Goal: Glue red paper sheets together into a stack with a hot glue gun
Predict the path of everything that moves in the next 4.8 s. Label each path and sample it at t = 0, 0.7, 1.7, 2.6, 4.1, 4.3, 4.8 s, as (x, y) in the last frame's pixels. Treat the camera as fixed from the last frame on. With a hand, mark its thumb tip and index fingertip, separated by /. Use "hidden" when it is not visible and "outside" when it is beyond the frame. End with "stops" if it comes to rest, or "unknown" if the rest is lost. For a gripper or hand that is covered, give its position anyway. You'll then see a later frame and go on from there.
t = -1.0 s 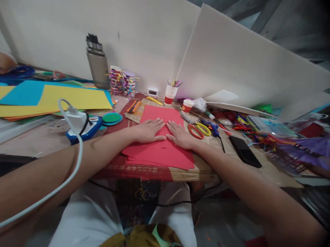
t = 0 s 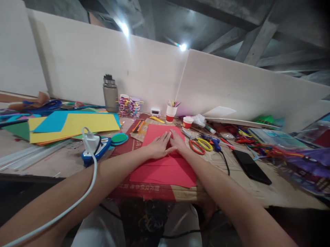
red-handled and yellow-handled scissors: (198, 144) (197, 141) (181, 128) (180, 128) (181, 129) (187, 131) (193, 140)
left hand: (177, 149)/(171, 135) (177, 155)/(175, 141) (178, 162)/(179, 148) (173, 137)/(172, 138) (169, 135)/(161, 144) (170, 175)/(170, 175) (173, 152)/(175, 146)
right hand: (170, 136)/(170, 130) (194, 143)/(195, 139) (183, 135)/(185, 128) (182, 134)/(185, 124) (184, 133)/(186, 125) (187, 133)/(192, 127) (194, 141)/(197, 141)

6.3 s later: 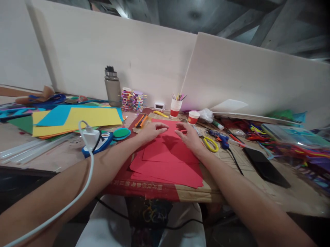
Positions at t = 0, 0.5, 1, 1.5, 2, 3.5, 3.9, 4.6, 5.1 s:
left hand: (167, 129)/(169, 129) (173, 130)/(178, 131) (171, 123)/(168, 127) (183, 139)/(178, 143) (179, 138)/(178, 144) (166, 127)/(165, 133) (169, 142)/(169, 134) (169, 145)/(170, 134) (170, 144)/(169, 132)
right hand: (174, 131)/(175, 125) (177, 127)/(176, 130) (184, 140)/(175, 152) (176, 126)/(175, 129) (177, 128)/(175, 127) (170, 146)/(167, 140) (169, 150)/(168, 138) (168, 149)/(171, 136) (169, 144)/(171, 134)

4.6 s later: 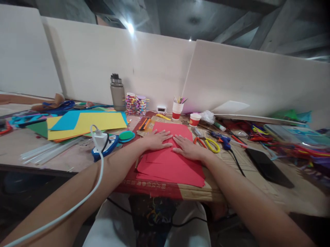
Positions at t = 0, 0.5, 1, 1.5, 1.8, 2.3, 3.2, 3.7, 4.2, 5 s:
left hand: (172, 146)/(173, 136) (173, 146)/(171, 134) (175, 146)/(174, 137) (174, 146)/(172, 135) (174, 147)/(173, 135) (175, 147)/(173, 136) (175, 147)/(174, 137) (171, 138)/(171, 132) (171, 141)/(173, 140) (161, 119)/(172, 134)
right hand: (171, 150)/(173, 138) (172, 146)/(174, 136) (171, 146)/(174, 136) (171, 147)/(173, 137) (170, 147)/(172, 136) (172, 143)/(175, 144) (174, 144)/(175, 139) (176, 152)/(174, 144) (181, 160)/(177, 151) (179, 142)/(180, 145)

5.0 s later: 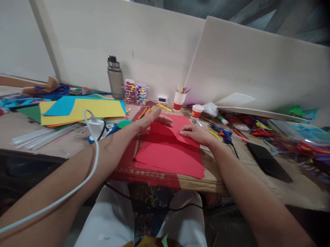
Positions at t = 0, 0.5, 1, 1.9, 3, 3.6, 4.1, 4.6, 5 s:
blue hot glue gun: (224, 133) (224, 133) (224, 133) (222, 132) (178, 125) (175, 128) (164, 126) (179, 129) (166, 127)
left hand: (161, 107)/(172, 124) (165, 131)/(170, 128) (164, 121)/(164, 118) (164, 126)/(165, 122) (166, 124)/(166, 122) (166, 120)/(168, 118) (164, 116)/(166, 120) stops
right hand: (179, 133)/(180, 137) (182, 128)/(180, 133) (186, 132)/(184, 125) (220, 134)/(225, 133) (182, 135)/(181, 133) (178, 137)/(177, 134) (168, 134)/(168, 132) (182, 137)/(183, 136) (170, 135)/(170, 133)

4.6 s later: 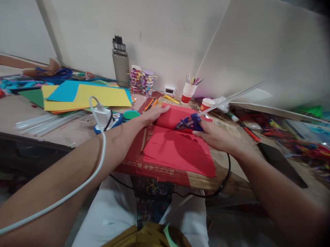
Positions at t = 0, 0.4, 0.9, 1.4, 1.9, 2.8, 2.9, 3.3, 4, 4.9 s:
blue hot glue gun: (191, 123) (177, 120) (178, 122) (199, 126) (201, 126) (210, 129) (218, 130) (212, 129) (221, 130) (222, 131)
right hand: (192, 132)/(192, 131) (179, 129)/(179, 127) (181, 131)/(180, 129) (199, 134)/(200, 134) (203, 135)/(205, 135) (208, 137)/(209, 136) (217, 138)/(217, 136) (213, 138)/(215, 138) (221, 138)/(223, 138) (222, 138)/(224, 138)

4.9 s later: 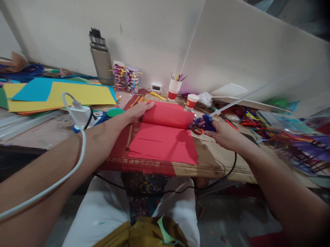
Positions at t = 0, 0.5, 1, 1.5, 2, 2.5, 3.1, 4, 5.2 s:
blue hot glue gun: (203, 123) (204, 124) (208, 126) (198, 123) (188, 122) (184, 122) (172, 120) (170, 118) (156, 119)
right hand: (204, 130)/(206, 131) (206, 131)/(208, 131) (208, 134)/(210, 133) (198, 130)/(201, 130) (190, 130)/(193, 130) (186, 130)/(189, 129) (174, 129)/(176, 126) (173, 127)/(174, 123) (160, 127)/(160, 124)

